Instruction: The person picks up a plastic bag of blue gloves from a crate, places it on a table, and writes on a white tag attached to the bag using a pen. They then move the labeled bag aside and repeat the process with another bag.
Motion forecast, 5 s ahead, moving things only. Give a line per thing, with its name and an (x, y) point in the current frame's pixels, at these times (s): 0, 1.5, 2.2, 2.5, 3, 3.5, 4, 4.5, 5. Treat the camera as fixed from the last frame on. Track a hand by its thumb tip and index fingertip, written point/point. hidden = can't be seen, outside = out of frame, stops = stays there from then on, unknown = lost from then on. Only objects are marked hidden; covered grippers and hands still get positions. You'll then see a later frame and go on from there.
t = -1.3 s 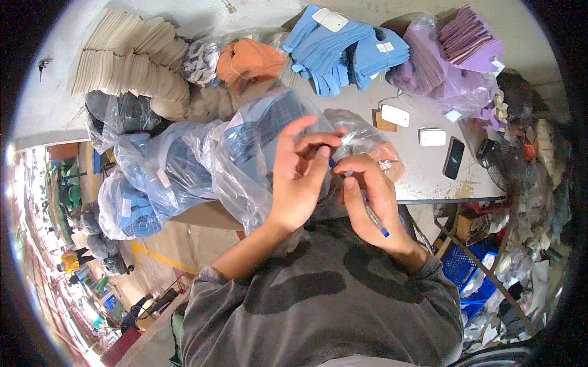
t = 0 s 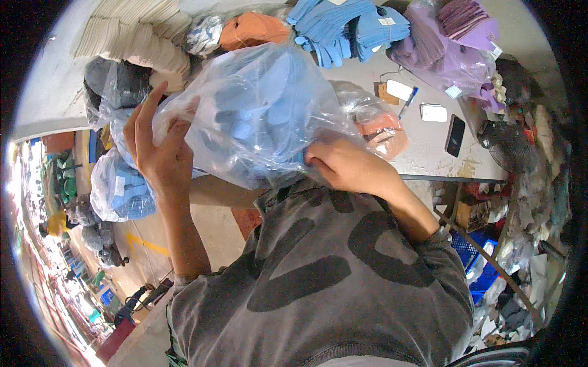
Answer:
clear plastic bag of blue fabric pieces: (257, 115) (268, 124) (281, 127) (272, 136) (267, 144) (284, 135) (276, 113) (300, 94) (293, 116)
left hand: (178, 121)/(190, 111) (282, 171)/(274, 100) (255, 154)/(274, 121) (229, 182)/(260, 158) (213, 205)/(218, 190) (239, 179)/(238, 170) (266, 169)/(277, 165) (310, 164)/(319, 171) (244, 106)/(240, 103)
right hand: (319, 172)/(313, 163) (332, 131)/(341, 97) (336, 134)/(331, 94) (291, 172)/(285, 146) (288, 194)/(285, 156) (312, 187)/(303, 152) (331, 149)/(331, 113) (403, 121)/(390, 101) (348, 152)/(344, 121)

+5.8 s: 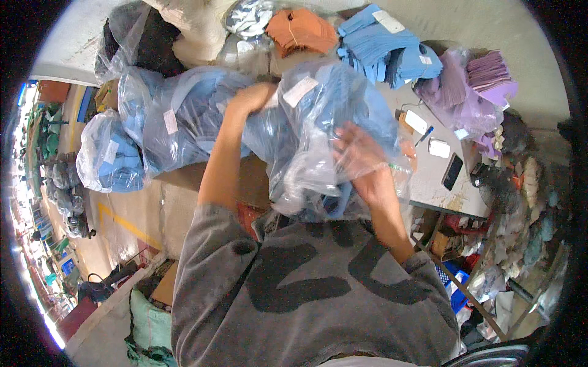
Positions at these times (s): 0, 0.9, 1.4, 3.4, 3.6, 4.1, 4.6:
clear plastic bag of blue fabric pieces: (323, 138) (310, 122) (309, 124) (319, 127) (308, 134) (298, 144) (322, 115)
left hand: (277, 88)/(276, 88) (256, 165)/(262, 165) (242, 67)/(239, 65) (256, 129)/(277, 131) (249, 129)/(265, 132) (238, 137)/(237, 144) (384, 47)/(379, 18)
right hand: (359, 146)/(348, 131) (405, 121)/(388, 117) (407, 133)/(384, 106) (390, 124)/(379, 115) (369, 155)/(363, 144) (429, 126)/(426, 129) (412, 145)/(416, 150)

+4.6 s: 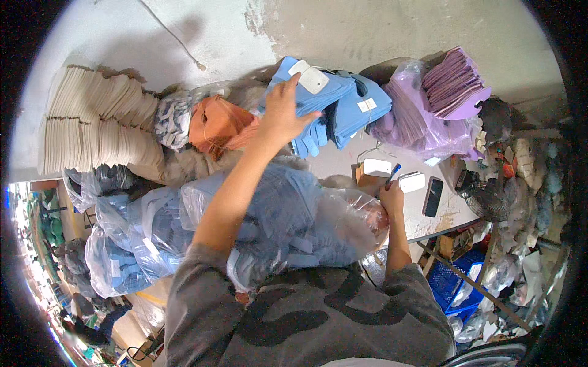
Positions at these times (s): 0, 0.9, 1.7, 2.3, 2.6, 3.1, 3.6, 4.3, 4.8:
blue ballpoint pen: (391, 177) (384, 166) (416, 201) (393, 198) (394, 197) (386, 191) (393, 189) (386, 185) (383, 185)
blue fabric bundle with long white tag: (308, 87) (216, 146) stops
left hand: (311, 113)/(295, 78) (184, 166)/(204, 147) (355, 182)/(355, 177) (373, 190)/(376, 180) (375, 188)/(376, 184) (379, 167)/(382, 156) (360, 185)/(372, 175) (356, 187)/(366, 174) (357, 186)/(366, 174)
right hand: (382, 184)/(389, 186) (377, 180)/(378, 177) (411, 186)/(414, 189) (400, 184)/(388, 191) (399, 183)/(387, 187) (389, 180)/(382, 184) (399, 184)/(397, 174) (389, 165)/(382, 173) (384, 167)/(381, 173)

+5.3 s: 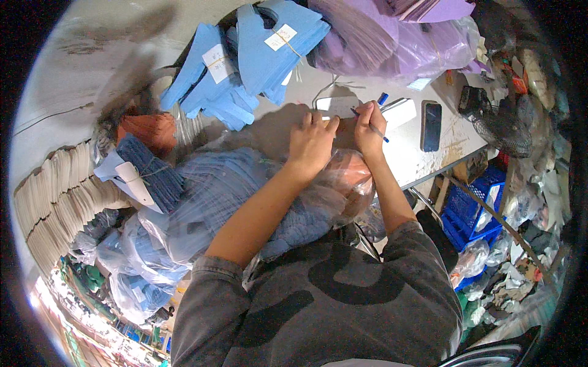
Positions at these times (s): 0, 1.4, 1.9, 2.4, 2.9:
blue ballpoint pen: (370, 126) (366, 124) (371, 124) (384, 125) (374, 218)
blue U-shaped fabric bundle with small label: (277, 43) (277, 43) (277, 43) (273, 61) (247, 160)
left hand: (328, 139)/(333, 118) (323, 141)/(334, 118) (298, 61)/(264, 20) (254, 102)/(221, 52) (250, 246)/(197, 158)
right hand: (368, 102)/(359, 111) (363, 102)/(357, 111) (367, 103)/(359, 112) (385, 103)/(368, 109) (301, 198)/(303, 147)

